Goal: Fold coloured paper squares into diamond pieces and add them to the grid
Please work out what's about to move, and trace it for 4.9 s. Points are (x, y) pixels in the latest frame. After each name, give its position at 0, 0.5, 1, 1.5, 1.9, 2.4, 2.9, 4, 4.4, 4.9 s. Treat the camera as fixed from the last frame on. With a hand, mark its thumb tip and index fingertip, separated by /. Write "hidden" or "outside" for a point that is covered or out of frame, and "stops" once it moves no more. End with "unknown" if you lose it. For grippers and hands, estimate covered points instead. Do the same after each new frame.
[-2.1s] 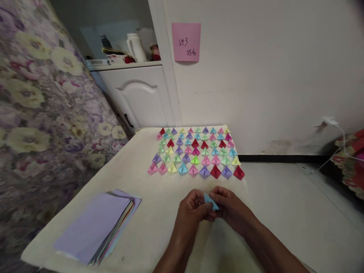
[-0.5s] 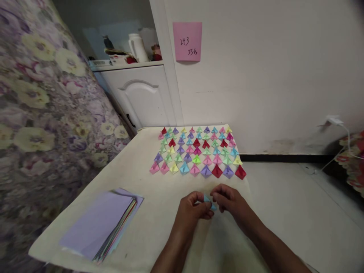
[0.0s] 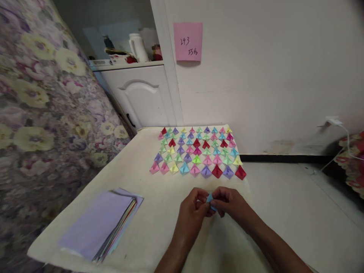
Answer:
light blue folded paper diamond: (210, 201) (212, 197) (212, 198) (214, 199) (211, 194) (207, 196) (209, 196) (208, 195) (207, 195) (208, 191)
left hand: (213, 202)/(210, 199) (209, 195)/(210, 196) (214, 201)/(215, 192) (215, 201)/(215, 193) (215, 202)/(212, 202) (209, 198)/(210, 197) (205, 195)/(207, 193) (201, 200)/(208, 199) (199, 201)/(205, 200) (196, 192)/(196, 192)
right hand: (210, 202)/(212, 202) (214, 195)/(215, 200) (215, 196)/(214, 201) (216, 195)/(215, 200) (213, 196)/(213, 196) (214, 197)/(216, 197) (215, 199)/(213, 196) (215, 198)/(213, 199) (214, 198)/(213, 199) (215, 194)/(215, 195)

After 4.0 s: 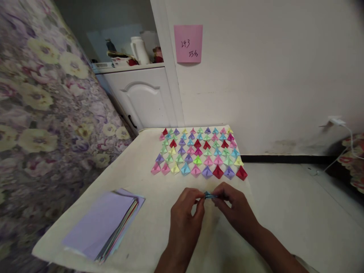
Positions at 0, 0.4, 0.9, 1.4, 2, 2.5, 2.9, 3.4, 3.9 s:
left hand: (202, 201)/(208, 199) (200, 201)/(205, 200) (197, 192)/(196, 192) (204, 194)/(202, 195) (201, 201)/(205, 199) (199, 195)/(204, 196) (193, 193)/(196, 190) (194, 195)/(199, 190) (200, 201)/(205, 199)

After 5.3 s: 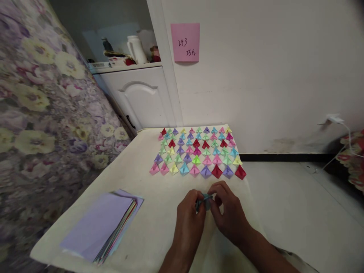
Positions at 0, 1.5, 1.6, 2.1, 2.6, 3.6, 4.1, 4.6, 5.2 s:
light blue folded paper diamond: (206, 199) (207, 202) (207, 201) (207, 202) (207, 203) (208, 204) (208, 210) (206, 211) (203, 212)
left hand: (202, 203)/(205, 205) (204, 203)/(205, 209) (204, 203)/(205, 208) (203, 205)/(203, 205) (204, 206)/(203, 206) (203, 206)/(211, 203) (203, 214)/(210, 214) (201, 214)/(207, 212) (196, 210)/(202, 207)
right hand: (213, 202)/(209, 198) (215, 202)/(211, 202) (215, 201)/(212, 201) (215, 200)/(211, 202) (216, 200)/(215, 201) (215, 202)/(211, 198) (219, 211)/(212, 208) (214, 210)/(209, 212) (211, 208)/(209, 211)

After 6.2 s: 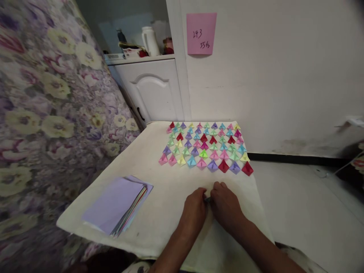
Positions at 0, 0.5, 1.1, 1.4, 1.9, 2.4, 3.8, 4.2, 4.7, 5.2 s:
light blue folded paper diamond: (208, 200) (208, 200) (208, 200) (210, 197) (208, 197) (209, 195) (206, 208) (204, 209) (203, 206) (206, 202)
left hand: (203, 198)/(209, 192) (203, 203)/(210, 202) (203, 203)/(209, 202) (201, 193)/(206, 192) (203, 182)/(212, 183) (201, 181)/(212, 182) (206, 186)/(212, 194) (207, 188)/(213, 194) (203, 186)/(207, 192) (200, 184)/(206, 187)
right hand: (215, 198)/(213, 203) (214, 197)/(213, 202) (214, 197)/(211, 202) (217, 196)/(215, 199) (217, 195)/(212, 198) (221, 193)/(217, 196) (221, 213)/(213, 213) (218, 215)/(212, 217) (218, 204)/(210, 204) (215, 204)/(214, 205)

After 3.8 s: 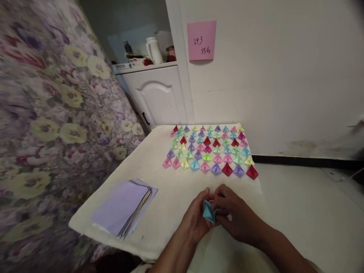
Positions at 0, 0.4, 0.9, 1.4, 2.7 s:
light blue folded paper diamond: (209, 212) (207, 212) (206, 209) (209, 205) (218, 208)
left hand: (209, 190)/(215, 198) (210, 191)/(216, 198) (206, 189)/(210, 195) (203, 187)/(210, 190) (210, 192)/(213, 192)
right hand: (225, 217)/(216, 217) (221, 219)/(215, 221) (221, 208)/(213, 208) (218, 208)/(218, 209) (231, 193)/(229, 192)

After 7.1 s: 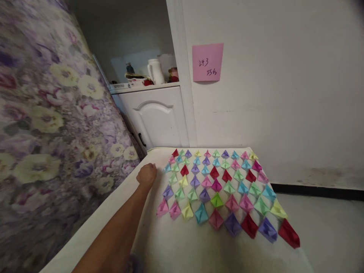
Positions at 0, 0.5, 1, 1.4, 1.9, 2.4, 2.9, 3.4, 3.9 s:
purple folded paper diamond: (268, 230) (268, 230) (268, 230) (268, 230) (268, 230) (269, 225) (261, 270) outside outside
left hand: (156, 168)/(152, 166) (173, 185)/(167, 196) (248, 270)/outside (249, 272)/outside outside outside outside/(248, 245) outside/(254, 251) outside/(254, 254)

